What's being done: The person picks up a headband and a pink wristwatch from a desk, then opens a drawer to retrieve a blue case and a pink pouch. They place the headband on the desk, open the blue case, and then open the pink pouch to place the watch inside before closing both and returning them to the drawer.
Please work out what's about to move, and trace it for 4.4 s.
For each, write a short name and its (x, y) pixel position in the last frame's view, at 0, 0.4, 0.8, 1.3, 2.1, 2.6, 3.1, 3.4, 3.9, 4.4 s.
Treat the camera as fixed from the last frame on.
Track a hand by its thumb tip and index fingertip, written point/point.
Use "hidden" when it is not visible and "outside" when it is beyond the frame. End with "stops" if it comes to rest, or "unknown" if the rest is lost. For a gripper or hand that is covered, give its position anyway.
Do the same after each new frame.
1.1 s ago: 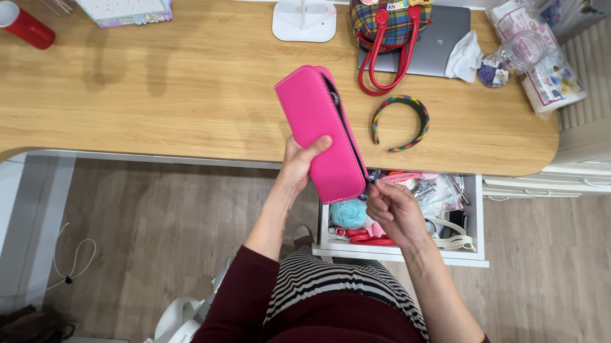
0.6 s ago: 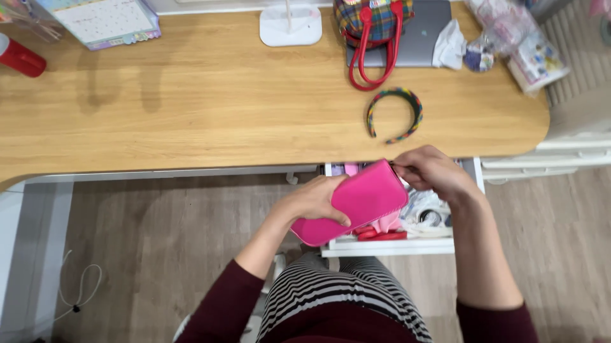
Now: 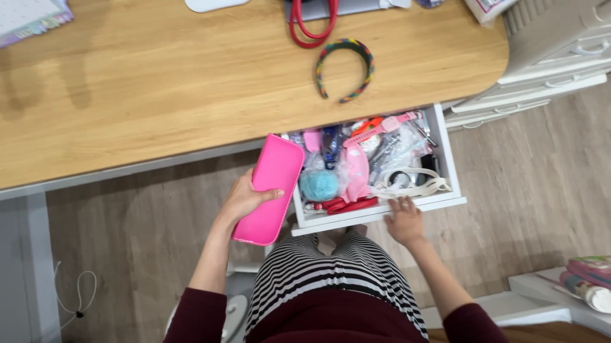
pink zippered pouch: (270, 189) (382, 188) (361, 200) (369, 202) (365, 180) stops
clear zip bag of tools: (396, 152) (396, 152) (396, 152) (409, 173) (414, 161) (417, 171) (397, 196) (398, 212) (395, 189) (396, 190)
slim metal tool: (423, 132) (423, 132) (423, 132) (423, 132) (421, 136) (436, 160) hidden hidden hidden hidden
orange-handled scissors: (370, 127) (370, 127) (370, 127) (370, 127) (370, 127) (370, 127) (370, 127) (368, 146) (403, 144) (443, 138)
left hand: (288, 197)/(268, 176) (396, 195)/(374, 178) (378, 201)/(353, 191) (385, 202)/(360, 193) (420, 178)/(405, 164) (421, 188)/(404, 156) (390, 210)/(385, 195) (381, 222)/(376, 220) (379, 198)/(369, 200) (392, 186)/(367, 149)
right hand: (386, 217)/(388, 202) (421, 201)/(417, 195) (401, 163)/(424, 142) (431, 166)/(420, 157) (426, 148)/(424, 141) (459, 163)/(452, 159) (391, 155)/(385, 148) (371, 163)/(369, 141) (422, 173)/(411, 157) (521, 134)/(510, 128)

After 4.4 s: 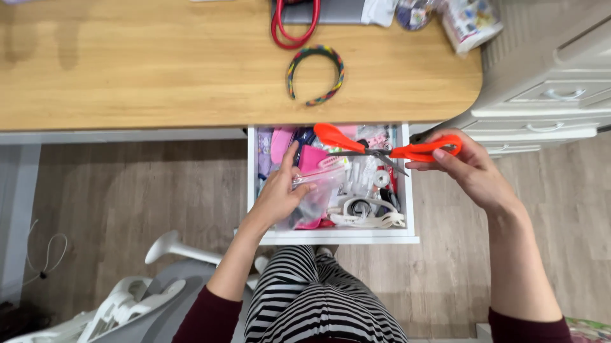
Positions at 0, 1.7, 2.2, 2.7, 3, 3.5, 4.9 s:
clear zip bag of tools: (320, 191) hidden (400, 155) (336, 186) (318, 196) (325, 199) (323, 168)

